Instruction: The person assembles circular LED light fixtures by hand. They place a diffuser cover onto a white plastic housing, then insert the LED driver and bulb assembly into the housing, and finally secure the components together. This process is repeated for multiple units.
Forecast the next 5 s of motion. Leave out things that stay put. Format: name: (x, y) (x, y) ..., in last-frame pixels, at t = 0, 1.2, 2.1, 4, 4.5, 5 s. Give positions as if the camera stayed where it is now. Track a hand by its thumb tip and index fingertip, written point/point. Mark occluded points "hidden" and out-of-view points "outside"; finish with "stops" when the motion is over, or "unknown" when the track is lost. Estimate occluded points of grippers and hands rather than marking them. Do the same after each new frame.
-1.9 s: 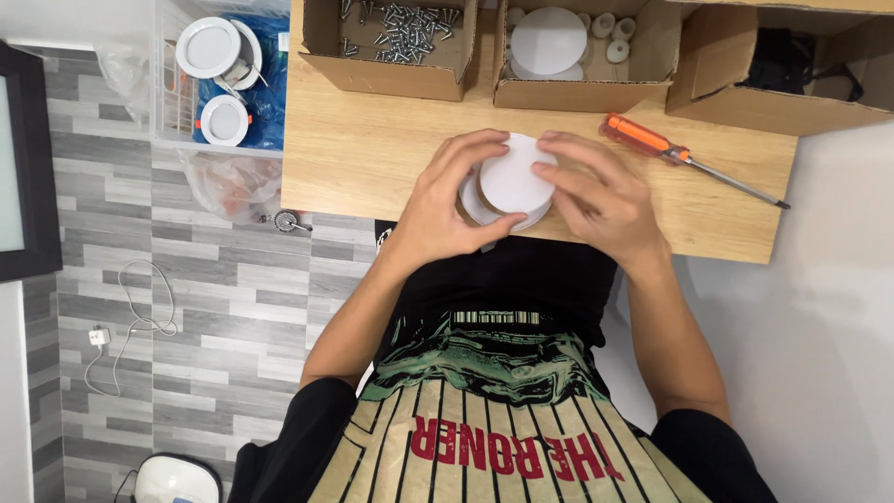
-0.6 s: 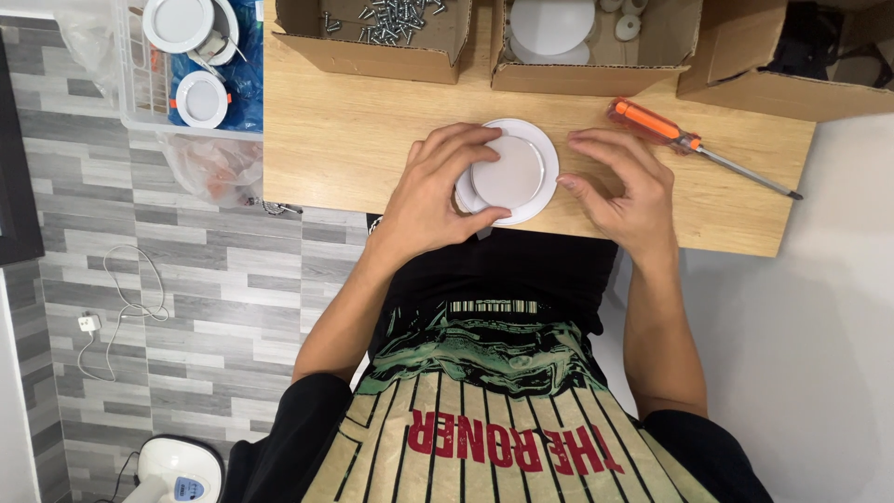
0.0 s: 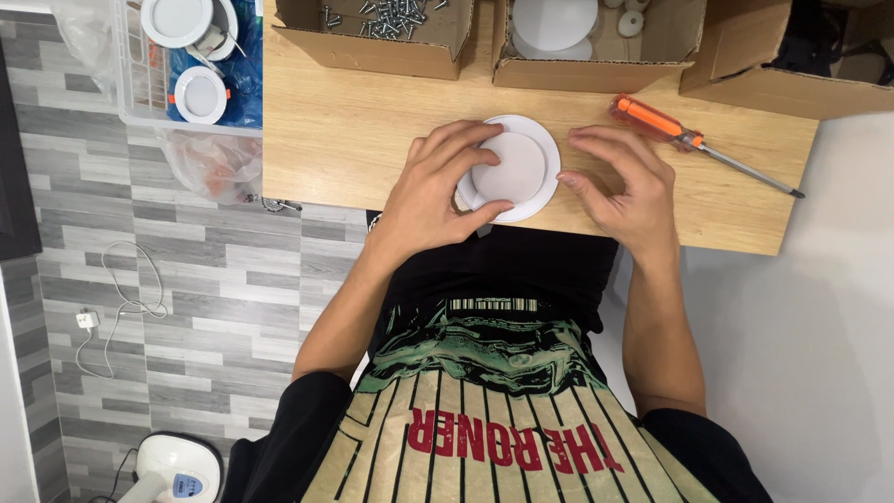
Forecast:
left hand: (507, 206)/(498, 167) (512, 205)/(507, 169) (514, 204)/(492, 198) unknown
right hand: (559, 169)/(571, 142) (525, 199)/(525, 173) (528, 202)/(526, 187) (538, 194)/(540, 182) (538, 195)/(540, 183) (549, 196)/(557, 176)

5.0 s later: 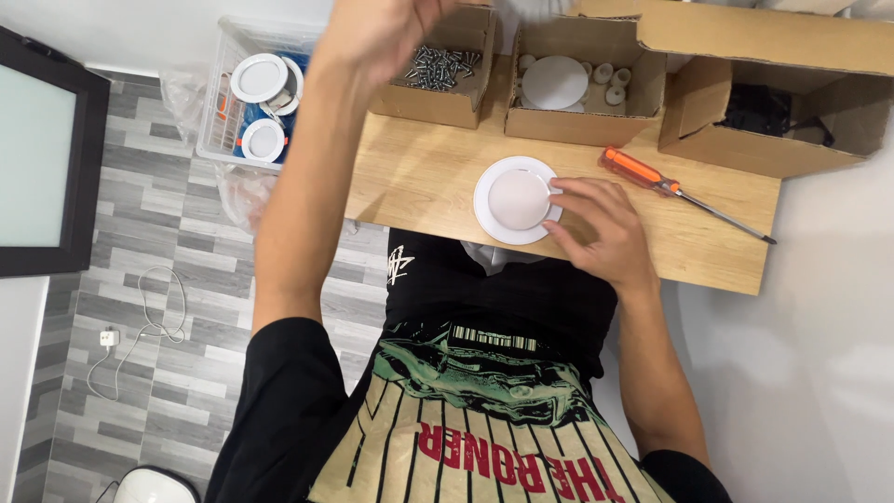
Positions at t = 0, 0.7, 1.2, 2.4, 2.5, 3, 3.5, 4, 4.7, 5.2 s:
gray finned LED assembly with orange clips: hidden (539, 199) (525, 195) (520, 199) stops
right hand: (547, 219)/(554, 201) (555, 219)/(576, 171) (539, 209)/(548, 172) (533, 209)/(541, 178) (533, 209)/(540, 177) (533, 211)/(540, 178) (532, 212)/(538, 181) stops

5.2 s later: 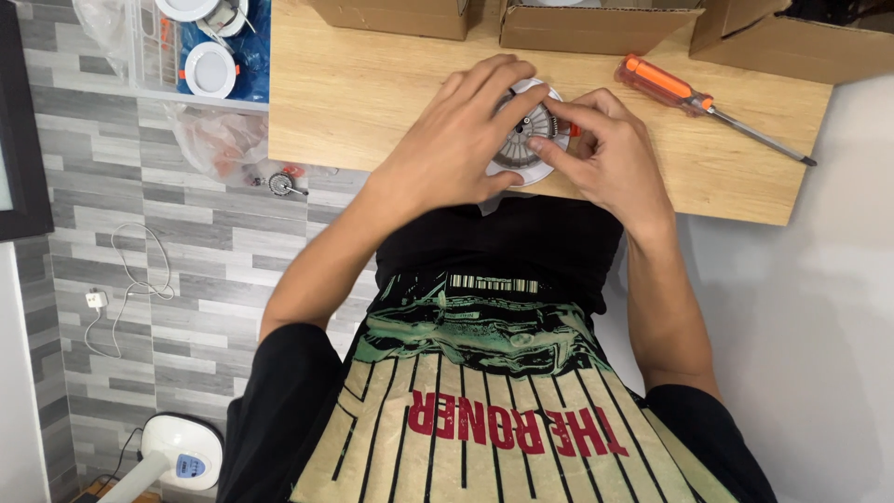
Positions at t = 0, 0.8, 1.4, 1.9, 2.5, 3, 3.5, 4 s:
white plastic ring housing: (521, 131) (572, 165) (570, 162) (567, 175) (548, 173) (549, 168) (552, 177) (518, 158)
gray finned LED assembly with orange clips: (522, 133) (543, 159) (544, 160) (542, 173) (525, 169) (526, 162) (530, 170) (507, 152)
left hand: (520, 182)/(542, 94) (550, 216)/(563, 112) (545, 212)/(564, 116) (550, 223)/(557, 119) (540, 204)/(537, 128) (537, 198)/(536, 124) (536, 211)/(536, 122) (449, 155)/(498, 119)
right hand: (533, 145)/(543, 105) (533, 242)/(605, 99) (526, 236)/(593, 90) (563, 224)/(595, 98) (534, 227)/(561, 90) (542, 200)/(549, 85) (561, 232)/(573, 89) (543, 149)/(558, 96)

